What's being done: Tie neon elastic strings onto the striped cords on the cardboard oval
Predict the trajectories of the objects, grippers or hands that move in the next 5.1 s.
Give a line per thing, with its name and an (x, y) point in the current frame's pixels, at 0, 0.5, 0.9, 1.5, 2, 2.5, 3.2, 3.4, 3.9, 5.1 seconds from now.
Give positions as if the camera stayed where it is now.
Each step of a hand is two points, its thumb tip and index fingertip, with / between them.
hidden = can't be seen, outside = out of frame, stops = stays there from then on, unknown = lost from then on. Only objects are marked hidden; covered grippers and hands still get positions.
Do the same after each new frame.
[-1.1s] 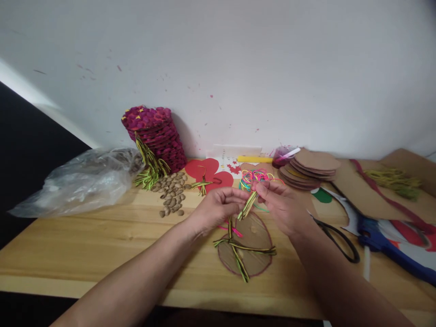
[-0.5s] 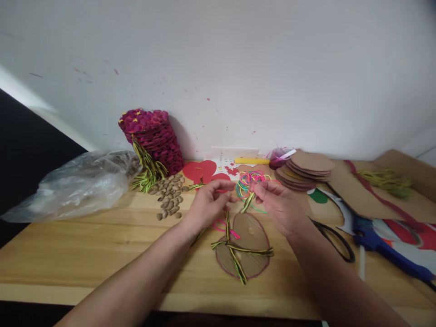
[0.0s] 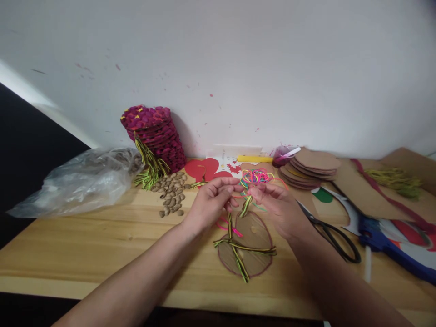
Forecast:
long yellow-black striped cord: hidden hidden hidden (202, 230) hidden hidden (206, 223) (206, 221) (175, 227) hidden
left hand: (238, 188)/(239, 183) (253, 206)/(247, 207) (247, 209)/(248, 205) (239, 188)/(241, 188) (248, 200)/(245, 208) (243, 214)/(243, 211) (226, 173)/(229, 184) (221, 171)/(226, 187) (239, 188)/(244, 187) (232, 184)/(239, 184)
right hand: (251, 190)/(249, 193) (254, 189)/(252, 190) (256, 186)/(253, 190) (255, 187)/(251, 188) (256, 187)/(253, 189) (252, 189)/(251, 192) (259, 183)/(259, 188) (254, 187)/(253, 189) (243, 194)/(242, 197) (256, 184)/(257, 186)

